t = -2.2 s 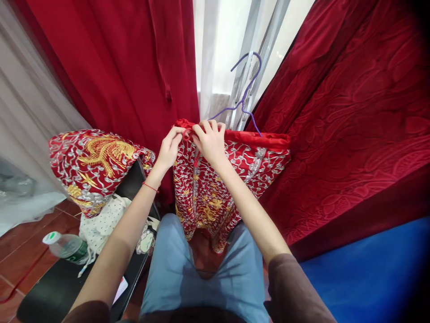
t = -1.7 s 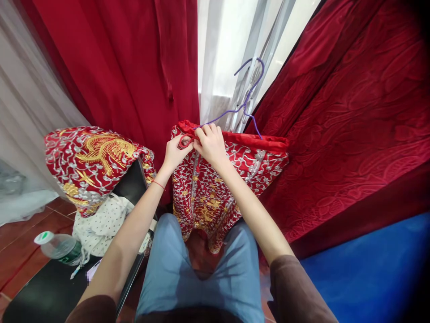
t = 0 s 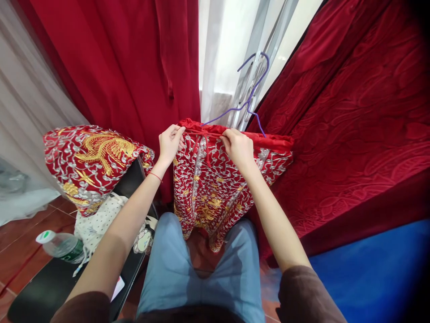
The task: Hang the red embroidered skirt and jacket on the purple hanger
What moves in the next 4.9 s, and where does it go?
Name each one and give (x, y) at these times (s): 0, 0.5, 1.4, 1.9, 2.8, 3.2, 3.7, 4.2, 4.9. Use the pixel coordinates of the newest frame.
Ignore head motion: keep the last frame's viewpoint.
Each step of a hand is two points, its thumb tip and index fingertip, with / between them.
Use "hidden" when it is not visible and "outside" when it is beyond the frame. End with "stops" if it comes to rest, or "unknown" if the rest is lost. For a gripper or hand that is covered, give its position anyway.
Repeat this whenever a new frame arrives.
red embroidered skirt: (222, 181) (222, 180) (224, 171) (224, 171) (224, 171) (224, 171) (224, 171) (243, 173) (232, 185)
red and gold embroidered jacket: (93, 163) (93, 163) (97, 168) (201, 246) (206, 231) (220, 218) (201, 202) (178, 170) (158, 180)
purple hanger: (248, 103) (248, 103) (248, 103) (248, 103) (248, 103) (248, 103) (248, 103) (248, 103) (258, 102)
left hand: (187, 126)/(183, 134) (187, 127)/(181, 125) (129, 169)/(136, 155) (212, 211)/(217, 191) (190, 215)/(182, 202) (229, 228)/(231, 211) (192, 180)/(193, 174) (164, 97)/(157, 110) (174, 91)/(158, 90)
right hand: (224, 136)/(222, 138) (225, 135)/(226, 135) (181, 172)/(179, 159) (222, 210)/(219, 205) (221, 221)/(223, 209) (230, 206)/(223, 209) (206, 171)/(203, 171) (178, 113)/(191, 113) (191, 148)/(203, 149)

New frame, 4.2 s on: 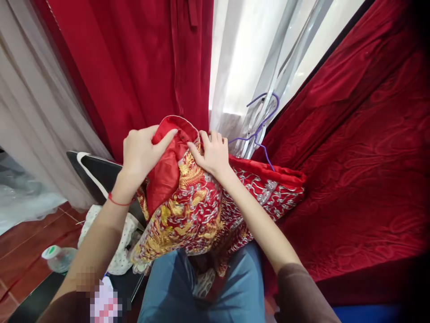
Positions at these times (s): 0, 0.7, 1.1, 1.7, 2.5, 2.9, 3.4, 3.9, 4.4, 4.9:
red embroidered skirt: (249, 199) (237, 212) (231, 228) (226, 221) stops
red and gold embroidered jacket: (183, 202) (163, 202) (172, 186) (186, 160) (218, 152) (221, 156) (223, 158) (234, 152) (236, 160) (228, 158)
purple hanger: (255, 135) (267, 139) (281, 141) (264, 136) (261, 137) (262, 139) (262, 139) (262, 137) (258, 138) (255, 139)
left hand: (175, 131)/(166, 139) (184, 117)/(169, 115) unknown
right hand: (187, 142)/(199, 139) (197, 178)/(209, 176) (214, 206)/(232, 203) (235, 157)/(231, 154) (247, 151)/(257, 149) (240, 170)/(244, 172) (238, 163)/(242, 167) (258, 142)/(259, 149) (257, 140)/(250, 152) (242, 138)/(251, 154)

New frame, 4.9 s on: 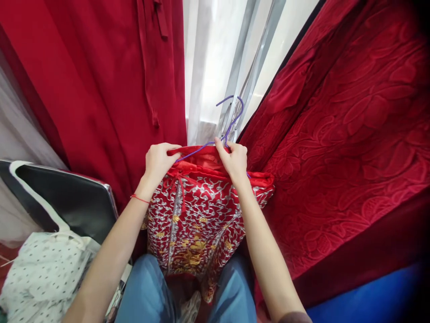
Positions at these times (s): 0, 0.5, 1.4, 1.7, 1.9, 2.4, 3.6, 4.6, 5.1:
red and gold embroidered jacket: (203, 159) (199, 155) (201, 158) (173, 178) (171, 167) (177, 187) (178, 198) (173, 205) (173, 204)
left hand: (181, 153)/(183, 148) (171, 145)/(165, 145) (154, 164)/(145, 165) (181, 197)/(180, 191) (178, 185)/(172, 183) (192, 206)/(181, 207) (215, 157)/(202, 151) (206, 147)/(195, 158) (204, 147)/(196, 151)
right hand: (215, 139)/(225, 155) (217, 138)/(226, 155) (221, 139)/(229, 156) (221, 139)/(225, 154) (219, 139)/(223, 153) (220, 139)/(228, 156) (228, 136)/(231, 155) (244, 161)/(238, 162) (243, 174)/(257, 174)

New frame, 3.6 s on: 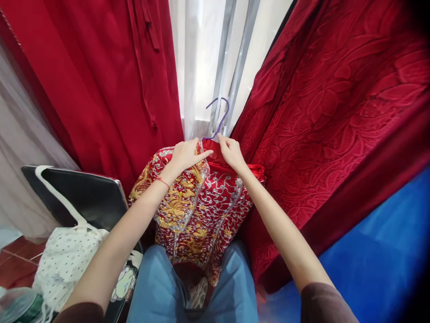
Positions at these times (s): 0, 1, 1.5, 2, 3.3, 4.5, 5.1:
red and gold embroidered jacket: (178, 188) (174, 195) (174, 193) (171, 196) (176, 176) (177, 188) (187, 194)
left hand: (208, 151)/(197, 147) (199, 143)/(190, 153) (198, 143)/(191, 147) (194, 143)/(187, 146) (241, 172)/(235, 143) (231, 146)/(229, 144) (233, 141)/(230, 135)
right hand: (217, 132)/(221, 148) (234, 154)/(230, 155) (232, 164)/(245, 163) (263, 162)/(255, 155) (264, 178)/(260, 180) (236, 199)/(234, 200) (207, 201)/(206, 204)

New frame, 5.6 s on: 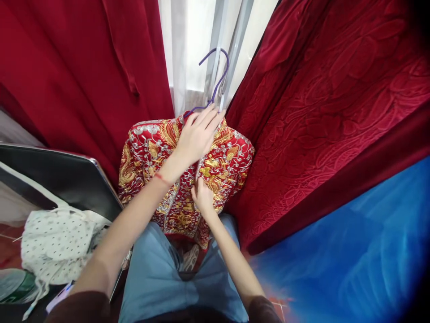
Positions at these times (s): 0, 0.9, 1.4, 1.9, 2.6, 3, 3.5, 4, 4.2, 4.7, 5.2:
red and gold embroidered jacket: (188, 175) (193, 157) (193, 157) (190, 157) (194, 159) (199, 160) stops
purple hanger: (212, 100) (188, 119) stops
left hand: (212, 136)/(218, 125) (162, 215)/(162, 221) (180, 225)/(176, 231) (181, 222)/(181, 223) (176, 223)/(177, 226) (177, 225)/(176, 225) (181, 225)/(181, 222) (183, 223)/(184, 222) (183, 222)/(185, 222) (185, 224)/(186, 224) (189, 225)/(185, 219)
right hand: (196, 187)/(199, 184) (196, 213)/(197, 214) (194, 225)/(199, 231) (183, 227)/(188, 230) (167, 236)/(171, 231) (183, 230)/(187, 228) (183, 232)/(189, 232) (185, 230)/(192, 237) (185, 230)/(191, 236) (187, 227)/(193, 235) (192, 225)/(197, 229)

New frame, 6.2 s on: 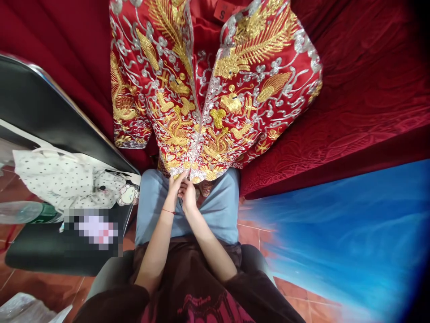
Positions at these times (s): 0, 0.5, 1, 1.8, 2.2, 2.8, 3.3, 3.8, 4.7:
red and gold embroidered jacket: (206, 90) (206, 90) (205, 91) (206, 93) (207, 94) (204, 99) (203, 99) (200, 113) (203, 111)
right hand: (186, 177)/(184, 182) (188, 177)/(188, 181) (190, 176)/(191, 181) (189, 178)/(189, 183) (190, 170)/(189, 176) (193, 141)/(190, 149) (194, 136)/(190, 143) (204, 37)/(198, 66) outside/(265, 12)

